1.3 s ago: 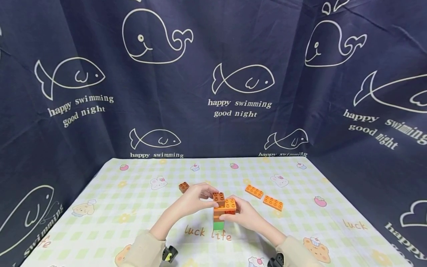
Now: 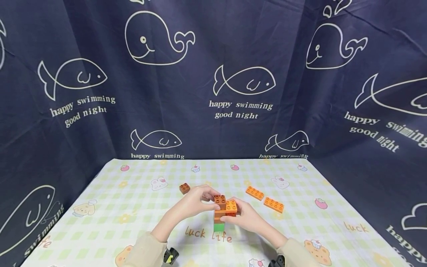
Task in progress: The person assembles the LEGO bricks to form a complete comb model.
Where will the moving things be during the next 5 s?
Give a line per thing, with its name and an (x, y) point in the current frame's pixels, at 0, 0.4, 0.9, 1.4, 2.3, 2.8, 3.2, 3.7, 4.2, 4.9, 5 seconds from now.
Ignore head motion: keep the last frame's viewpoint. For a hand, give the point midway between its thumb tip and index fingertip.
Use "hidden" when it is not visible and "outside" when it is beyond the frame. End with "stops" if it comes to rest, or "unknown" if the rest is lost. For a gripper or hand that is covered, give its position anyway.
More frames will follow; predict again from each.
right hand: (225, 213) (225, 213) (226, 212) (225, 213) (226, 213) (226, 213) (230, 213) (239, 209) (249, 201) (263, 193) (265, 193)

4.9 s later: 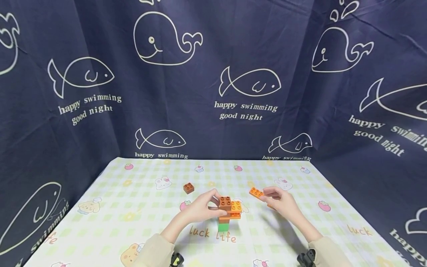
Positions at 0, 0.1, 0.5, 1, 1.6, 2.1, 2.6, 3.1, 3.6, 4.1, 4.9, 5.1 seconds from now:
flat orange 2x4 plate: (277, 206) (277, 206) (277, 206) (277, 206) (275, 204) (275, 204) (275, 206) (275, 206) (275, 204) (273, 197) (268, 190) (265, 189)
right hand: (267, 194) (269, 194) (275, 194) (279, 198) (279, 202) (280, 205) (281, 208) (280, 210) (279, 205) (275, 199) (267, 191) (265, 190)

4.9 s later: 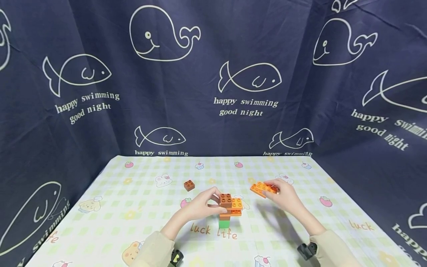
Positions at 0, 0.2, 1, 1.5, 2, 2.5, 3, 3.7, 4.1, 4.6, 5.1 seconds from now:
flat orange 2x4 plate: (268, 188) (265, 187) (257, 185) (250, 185) (245, 187) (240, 189) (235, 191) (232, 195) stops
right hand: (268, 188) (266, 187) (257, 185) (251, 185) (246, 187) (241, 190) (235, 192) (232, 196) (231, 196) stops

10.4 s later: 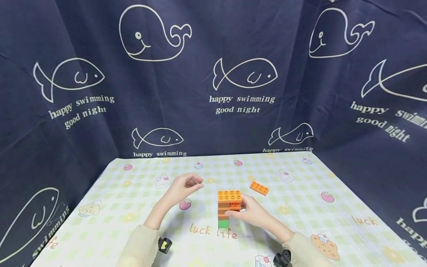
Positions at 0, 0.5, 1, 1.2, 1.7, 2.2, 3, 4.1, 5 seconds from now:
brown square brick: (188, 186) (188, 186) (188, 186) (188, 186) (188, 186) (189, 186) (188, 186) (189, 184) (199, 177)
left hand: (206, 185) (200, 178) (197, 176) (195, 176) (195, 177) (194, 182) (192, 188) (193, 185) (203, 179)

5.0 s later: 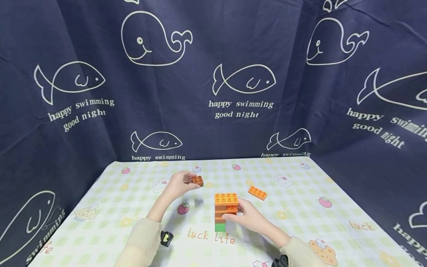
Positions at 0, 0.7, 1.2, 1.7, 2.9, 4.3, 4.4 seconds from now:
brown square brick: (197, 181) (207, 181) (213, 183) (218, 190) (219, 195) stops
left hand: (202, 182) (212, 181) (217, 184) (223, 191) (224, 196) stops

